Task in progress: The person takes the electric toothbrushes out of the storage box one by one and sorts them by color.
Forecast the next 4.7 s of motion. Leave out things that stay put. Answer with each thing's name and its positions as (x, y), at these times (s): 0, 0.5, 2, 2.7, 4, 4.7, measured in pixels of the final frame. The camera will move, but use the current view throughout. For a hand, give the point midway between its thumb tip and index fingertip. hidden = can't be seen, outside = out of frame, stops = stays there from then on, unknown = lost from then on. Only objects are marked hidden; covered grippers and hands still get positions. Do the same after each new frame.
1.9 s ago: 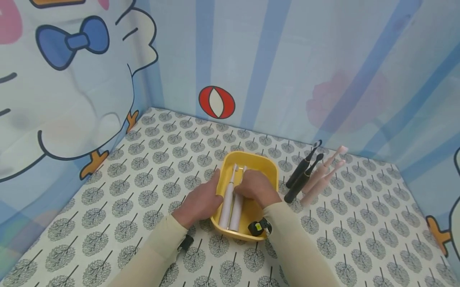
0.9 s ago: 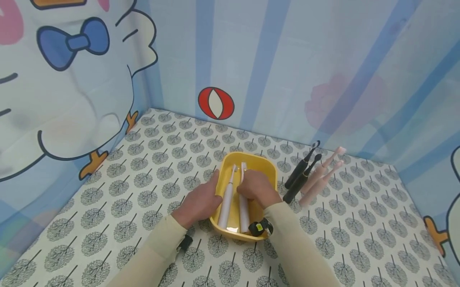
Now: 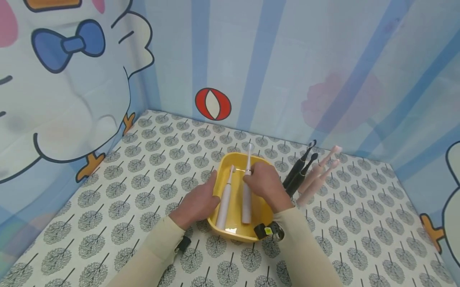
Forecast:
white electric toothbrush: (247, 189) (252, 180) (278, 174) (301, 177) (345, 180) (342, 179)
right hand: (246, 177) (252, 165) (275, 166) (299, 171) (342, 170) (340, 169)

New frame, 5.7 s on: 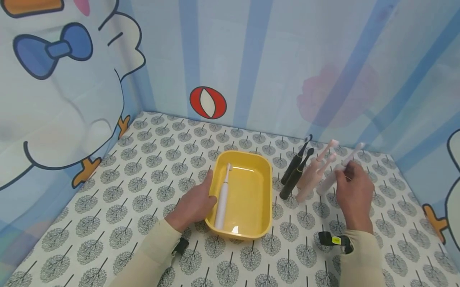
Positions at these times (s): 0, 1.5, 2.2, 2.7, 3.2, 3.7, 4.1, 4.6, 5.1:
right hand: (334, 163) (332, 166) (342, 166) (362, 161) (338, 156) (288, 154) (261, 151) (243, 153) (233, 168)

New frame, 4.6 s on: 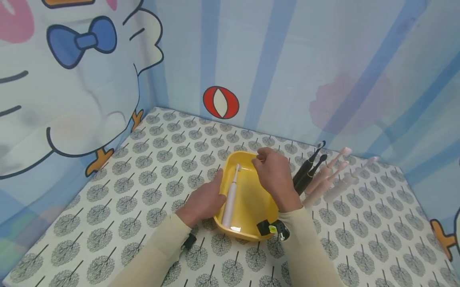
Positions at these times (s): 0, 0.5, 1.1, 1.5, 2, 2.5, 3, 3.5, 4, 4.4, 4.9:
white electric toothbrush: (231, 199) (231, 199) (231, 199) (231, 199) (231, 199) (234, 201) (238, 199) (243, 194) (245, 189) (246, 184) (249, 177)
right hand: (253, 154) (242, 168) (235, 177) (233, 179) (231, 182) (233, 182) (237, 182) (242, 178) (243, 168) (245, 165) (248, 162)

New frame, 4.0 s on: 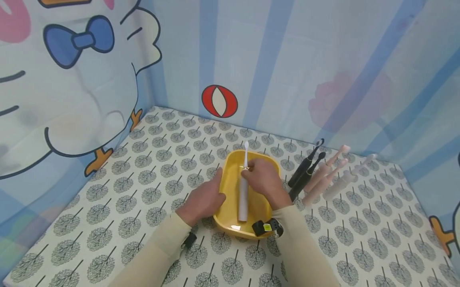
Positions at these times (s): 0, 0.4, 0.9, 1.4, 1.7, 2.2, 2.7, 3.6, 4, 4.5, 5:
white electric toothbrush: (244, 187) (245, 182) (248, 176) (252, 171) (257, 169) (265, 170) (282, 169) (314, 170) (330, 172) (353, 178) (359, 181)
right hand: (242, 167) (244, 164) (247, 161) (252, 158) (257, 159) (264, 160) (282, 159) (314, 159) (329, 161) (352, 166) (359, 169)

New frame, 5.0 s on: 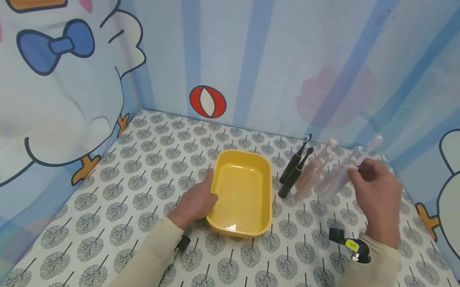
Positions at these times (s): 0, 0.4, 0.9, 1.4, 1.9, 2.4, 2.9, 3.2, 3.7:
white electric toothbrush: (346, 174) (347, 176) (341, 180) (337, 180) (337, 181) (338, 183) stops
right hand: (346, 163) (344, 166) (337, 170) (331, 172) (330, 173) (332, 177) (332, 177) (334, 176) (343, 179)

